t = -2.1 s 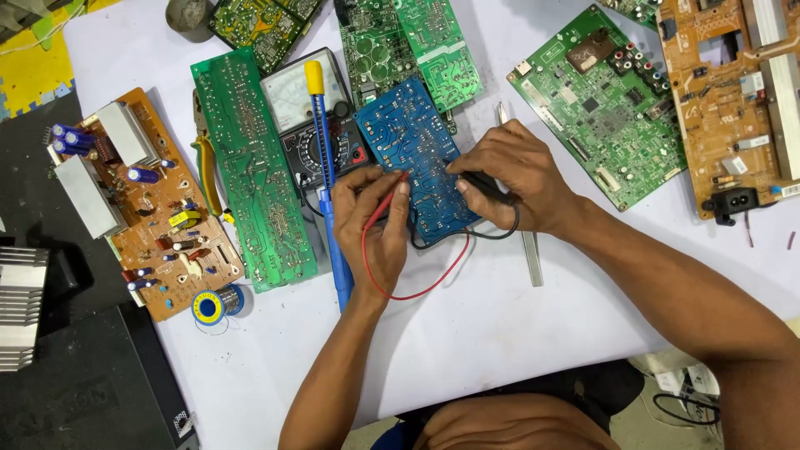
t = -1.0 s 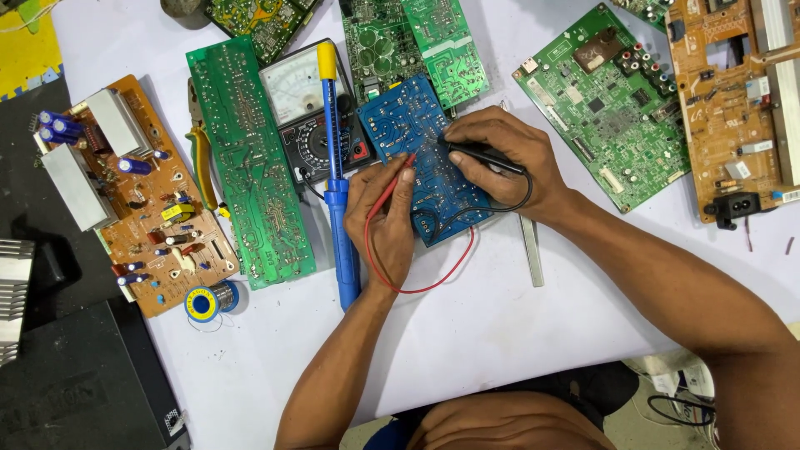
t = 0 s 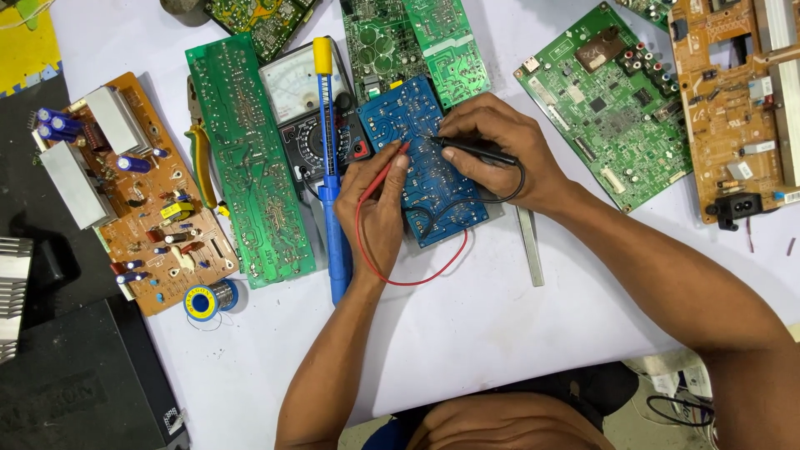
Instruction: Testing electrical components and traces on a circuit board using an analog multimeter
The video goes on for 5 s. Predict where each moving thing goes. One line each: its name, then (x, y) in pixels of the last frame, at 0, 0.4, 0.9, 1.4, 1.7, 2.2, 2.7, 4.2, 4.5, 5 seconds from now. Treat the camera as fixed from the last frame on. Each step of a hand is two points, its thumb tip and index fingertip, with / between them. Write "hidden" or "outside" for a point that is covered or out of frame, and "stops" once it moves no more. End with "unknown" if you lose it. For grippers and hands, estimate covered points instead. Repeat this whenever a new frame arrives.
red multimeter probe: (384, 172) (378, 170) (374, 168) (373, 169) (370, 169) (375, 175) (374, 175) (378, 184) (369, 183) (365, 188)
black multimeter probe: (476, 150) (470, 149) (461, 144) (457, 149) (469, 139) (484, 145) (484, 149) (490, 147) (489, 153) (484, 161)
left hand: (405, 158)/(400, 141) (399, 155)/(394, 140) (394, 153)/(391, 138) (389, 153)/(389, 144) (387, 154)/(385, 141) (393, 158)/(391, 148) (393, 157)/(393, 147) (397, 172)/(396, 165) (382, 168)/(386, 160) (377, 171)/(381, 169)
right hand: (444, 150)/(442, 133) (435, 151)/(434, 136) (428, 143)/(428, 128) (426, 144)/(423, 129) (430, 137)/(432, 124) (447, 142)/(449, 137) (446, 148)/(450, 141) (455, 139)/(459, 132) (451, 150)/(455, 143) (442, 164)/(444, 156)

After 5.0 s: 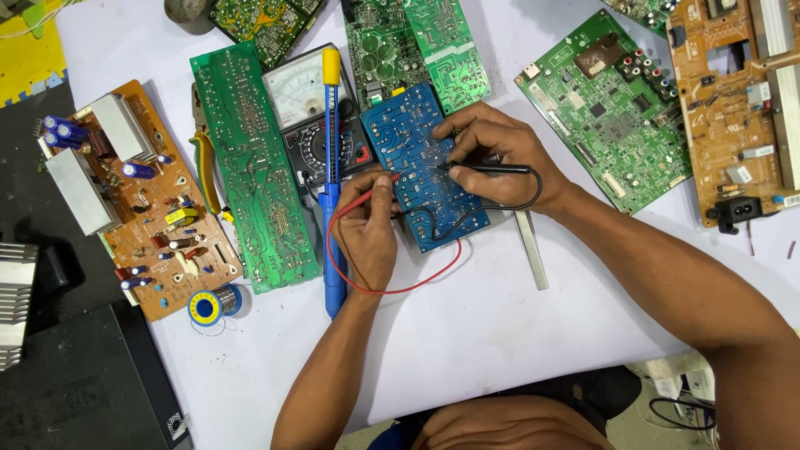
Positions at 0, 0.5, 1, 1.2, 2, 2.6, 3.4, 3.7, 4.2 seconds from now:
red multimeter probe: (370, 195) (374, 188) (378, 189) (372, 190) (373, 188) (375, 185) (377, 176) (367, 176) (386, 193)
black multimeter probe: (489, 169) (489, 151) (494, 152) (491, 154) (480, 176) (486, 158) (486, 144) (480, 135) (519, 150)
left hand: (382, 179)/(386, 177) (386, 174)/(390, 164) (397, 177)/(393, 169) (387, 176)/(388, 171) (389, 176)/(390, 170) (392, 170)/(394, 164) (396, 170)/(391, 152) (383, 164)/(376, 145) (408, 184)/(407, 174)
right hand: (446, 172)/(449, 164) (456, 145)/(458, 138) (458, 155)/(464, 146) (456, 162)/(459, 150) (442, 184)/(440, 169) (450, 166)/(452, 148) (452, 143)/(454, 125) (445, 141)/(443, 124) (477, 165)/(472, 153)

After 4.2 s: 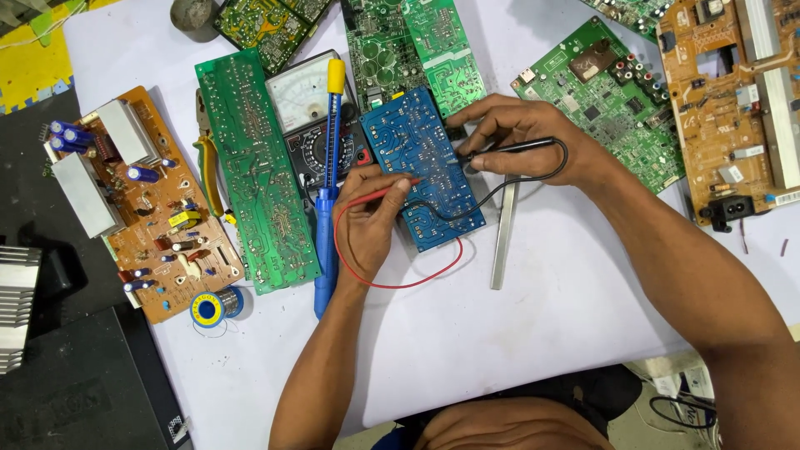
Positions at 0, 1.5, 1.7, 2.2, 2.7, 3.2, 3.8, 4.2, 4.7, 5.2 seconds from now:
black multimeter probe: (512, 148) (491, 160) (496, 150) (492, 161) (505, 148) (503, 147) (495, 151) stops
right hand: (472, 162)/(468, 151) (449, 168)/(451, 154) (456, 157)/(456, 147) (453, 171)/(453, 159) (462, 161)/(461, 154) (459, 164)/(459, 157) (454, 167)/(454, 152) (452, 157)/(454, 142) stops

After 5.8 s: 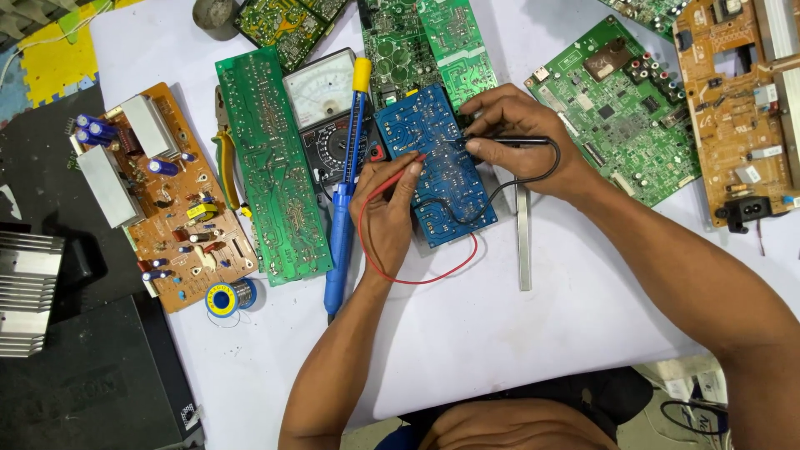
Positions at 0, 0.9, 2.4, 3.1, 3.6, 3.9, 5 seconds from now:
black multimeter probe: (508, 141) (504, 143) (495, 153) (494, 150) (496, 150) (501, 147) (506, 140)

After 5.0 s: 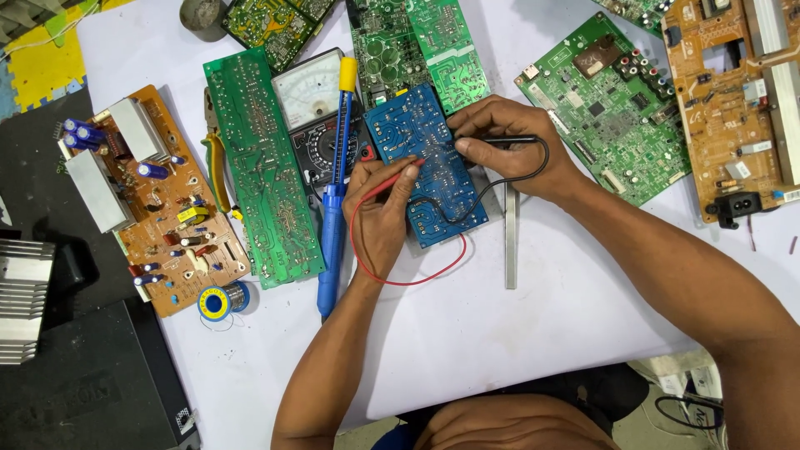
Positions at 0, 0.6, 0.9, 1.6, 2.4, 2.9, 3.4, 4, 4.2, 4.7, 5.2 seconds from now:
left hand: (413, 169)/(410, 155) (413, 166)/(408, 150) (417, 168)/(411, 152) (421, 177)/(419, 166) (415, 179)/(417, 171) (412, 179)/(414, 169) (411, 180)/(414, 168) (412, 178)/(413, 168) (411, 178)/(412, 168) (411, 177)/(414, 169) (412, 174)/(411, 162)
right hand: (458, 143)/(460, 136) (457, 145)/(461, 139) (458, 141)/(462, 135) (465, 153)/(465, 145) (472, 176)/(470, 165) (466, 170)/(464, 160) (462, 173)/(460, 161) (461, 169)/(457, 154) (461, 174)/(459, 162) (464, 180)/(458, 165) (459, 161)/(455, 143)

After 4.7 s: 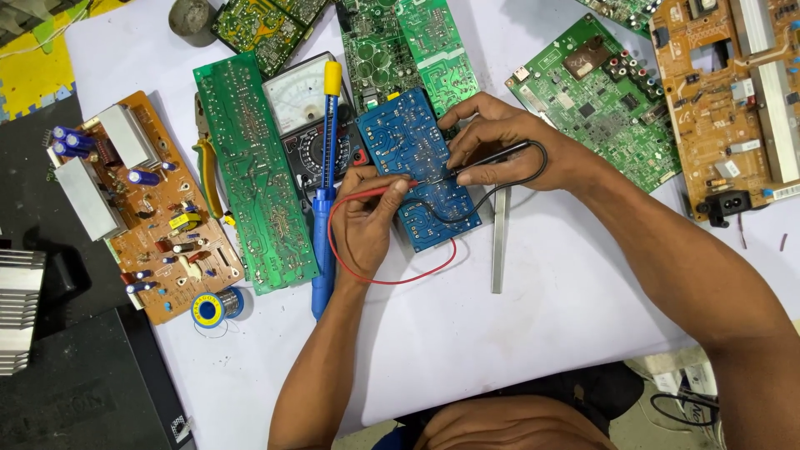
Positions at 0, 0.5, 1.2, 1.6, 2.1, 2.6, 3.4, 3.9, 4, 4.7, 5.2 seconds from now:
black multimeter probe: (494, 156) (485, 151) (489, 150) (492, 156) (495, 156) (494, 150) (479, 155) (490, 141) stops
left hand: (404, 182)/(407, 174) (405, 179)/(404, 167) (402, 179)/(403, 167) (405, 183)/(406, 175) (403, 183)/(406, 175) (403, 177)/(403, 164) stops
right hand: (457, 184)/(451, 169) (452, 165)/(448, 147) (453, 169)/(449, 154) (458, 179)/(452, 166) (460, 181)/(454, 170) (458, 165)/(456, 154) (447, 169)/(445, 152) (453, 151)/(454, 139) stops

